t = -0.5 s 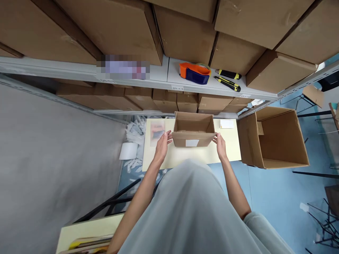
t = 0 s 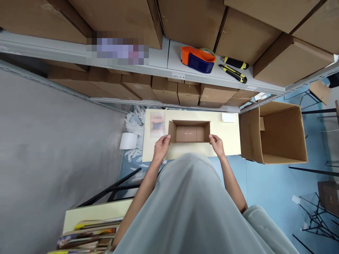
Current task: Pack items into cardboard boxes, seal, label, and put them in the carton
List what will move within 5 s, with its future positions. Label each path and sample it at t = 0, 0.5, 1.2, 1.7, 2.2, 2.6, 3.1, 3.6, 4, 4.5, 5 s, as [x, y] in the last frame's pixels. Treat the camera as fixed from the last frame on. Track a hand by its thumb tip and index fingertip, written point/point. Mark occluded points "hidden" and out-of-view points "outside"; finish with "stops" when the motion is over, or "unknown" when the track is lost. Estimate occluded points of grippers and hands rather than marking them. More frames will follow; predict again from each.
small brown cardboard box: [189, 132] [196, 133] [196, 133] [196, 133] [196, 133] [196, 133] [189, 131] [190, 133] [191, 136] [191, 132] [192, 132]
translucent pink plastic packet: [157, 125] [157, 125] [152, 121] [154, 125] [143, 134] [173, 140] [201, 122] [187, 135] [186, 136] [192, 134] [192, 134]
left hand: [170, 136]/[170, 137] [159, 136]/[159, 135] [146, 130]/[146, 128] [150, 127]/[150, 125] [133, 132]/[140, 129] [165, 138]/[168, 135] [186, 139]/[184, 136] [185, 147]/[187, 146] [183, 147]/[185, 148] [173, 141]/[172, 138] [175, 146]/[179, 139]
right hand: [210, 135]/[209, 136] [216, 134]/[217, 134] [144, 131]/[152, 124] [154, 126]/[156, 126] [143, 137]/[148, 135] [179, 141]/[179, 138] [210, 129]/[204, 126] [194, 135]/[193, 139] [192, 133]/[191, 133] [212, 130]/[211, 125] [209, 123]/[208, 117]

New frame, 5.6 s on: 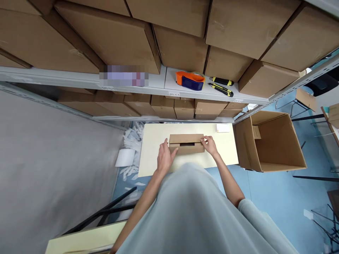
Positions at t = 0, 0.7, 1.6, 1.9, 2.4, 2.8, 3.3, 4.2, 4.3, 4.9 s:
orange and blue tape dispenser: [190, 80] [190, 80] [190, 80] [190, 80] [185, 80] [184, 101] [183, 134] [184, 152] [180, 155] [182, 164]
left hand: [177, 149]/[168, 139] [172, 144]/[172, 144] [172, 131]/[173, 129] [177, 103]/[180, 101] [182, 95]/[186, 93] [180, 115]/[180, 110] [178, 147]/[179, 141] [170, 150]/[173, 149] [170, 152]/[173, 153] [168, 157]/[169, 159]
right hand: [202, 139]/[200, 139] [201, 144]/[200, 142] [200, 132]/[198, 130] [196, 99]/[195, 94] [192, 90]/[187, 80] [186, 109]/[187, 104] [180, 145]/[181, 139] [182, 163]/[184, 155] unknown

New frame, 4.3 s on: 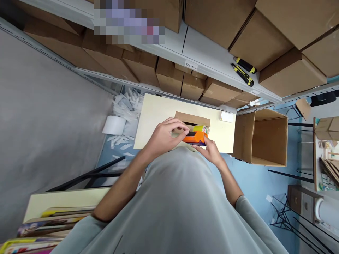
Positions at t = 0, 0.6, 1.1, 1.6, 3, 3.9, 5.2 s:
orange and blue tape dispenser: [195, 136] [189, 145] [192, 141] [193, 132] [188, 120] [187, 123] [228, 132]
left hand: [187, 131]/[188, 133] [178, 135]/[177, 138] [177, 132]/[176, 134] [170, 125]/[170, 126] [167, 118]/[167, 119] [171, 122]/[170, 120] [173, 120]/[173, 119]

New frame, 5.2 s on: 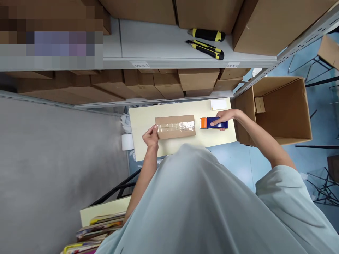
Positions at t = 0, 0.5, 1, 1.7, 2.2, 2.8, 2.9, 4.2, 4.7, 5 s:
small brown cardboard box: [176, 127] [176, 127] [176, 127] [176, 127] [176, 127] [175, 126] [176, 127] [176, 128] [174, 129] [170, 132]
orange and blue tape dispenser: [214, 123] [206, 125] [212, 126] [165, 56] [150, 35] [156, 36] stops
left hand: [156, 127]/[156, 126] [156, 126]/[156, 126] [158, 125]/[155, 121] [164, 84]/[165, 64] [159, 81]/[154, 58] [157, 129]/[147, 123] [164, 127]/[151, 121] [154, 125]/[156, 122] [148, 131]/[152, 131] [146, 133]/[149, 134]
right hand: [208, 127]/[217, 129] [201, 130]/[207, 128] [211, 128]/[214, 127] [171, 69]/[170, 61] [153, 42]/[155, 37] [184, 120]/[194, 110] [181, 121]/[195, 112] [188, 120]/[192, 117] [188, 121]/[190, 119] unknown

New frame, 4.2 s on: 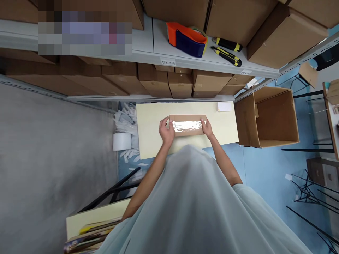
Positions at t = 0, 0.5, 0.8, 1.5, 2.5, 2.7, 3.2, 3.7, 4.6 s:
small brown cardboard box: [188, 125] [187, 126] [186, 127] [188, 125] [204, 124] stops
left hand: [170, 119]/[170, 117] [172, 123]/[173, 124] [168, 126]/[169, 127] [172, 128]/[171, 126] [191, 124]/[187, 127] stops

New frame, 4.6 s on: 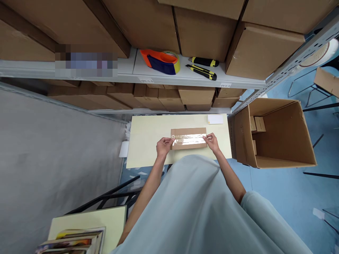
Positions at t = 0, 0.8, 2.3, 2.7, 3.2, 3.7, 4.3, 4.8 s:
white label sheet: [215, 119] [215, 119] [224, 116] [228, 118] [234, 120] [217, 122] [194, 146] [201, 149]
left hand: [174, 139]/[171, 140] [173, 138]/[170, 138] [216, 124]/[218, 118] [217, 126]/[221, 119] [219, 126]/[222, 120] [217, 120]/[217, 125] [191, 146]/[188, 153] [190, 153]/[192, 152]
right hand: [203, 136]/[207, 137] [203, 136]/[207, 138] [230, 115]/[228, 118] [234, 120]/[232, 122] [241, 122]/[238, 126] [217, 125]/[215, 129] [195, 143]/[197, 143] [202, 143]/[207, 148]

